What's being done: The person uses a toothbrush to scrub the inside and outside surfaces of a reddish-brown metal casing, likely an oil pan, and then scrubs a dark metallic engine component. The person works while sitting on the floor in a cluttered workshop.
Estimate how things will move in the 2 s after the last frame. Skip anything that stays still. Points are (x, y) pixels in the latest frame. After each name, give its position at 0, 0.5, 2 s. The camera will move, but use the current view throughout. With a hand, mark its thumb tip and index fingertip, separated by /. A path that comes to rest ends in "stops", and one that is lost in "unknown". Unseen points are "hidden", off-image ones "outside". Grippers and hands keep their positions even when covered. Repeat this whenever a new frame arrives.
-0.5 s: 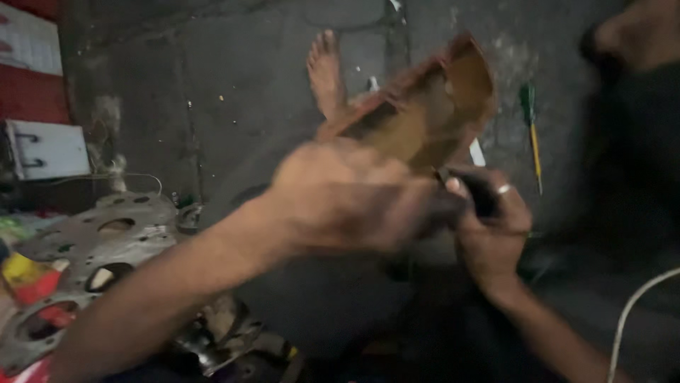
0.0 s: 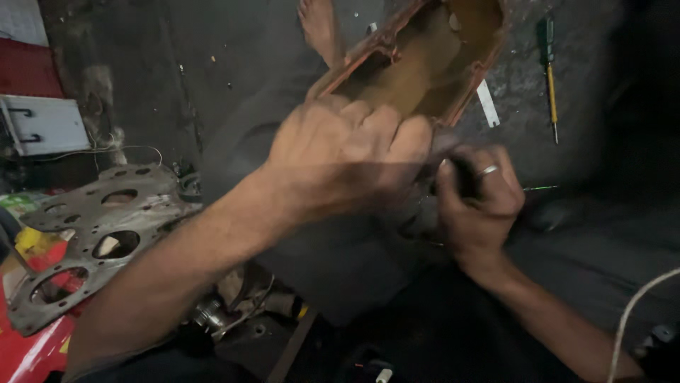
reddish-brown metal oil pan: (414, 80) (409, 81) (393, 82)
dark-handled scrubbing tool: (463, 179) (466, 184) (457, 200)
left hand: (430, 132)/(390, 140) (452, 130)/(388, 136) (444, 118)/(385, 141)
right hand: (447, 165)/(457, 152) (438, 173)/(445, 163) (434, 188)/(439, 182)

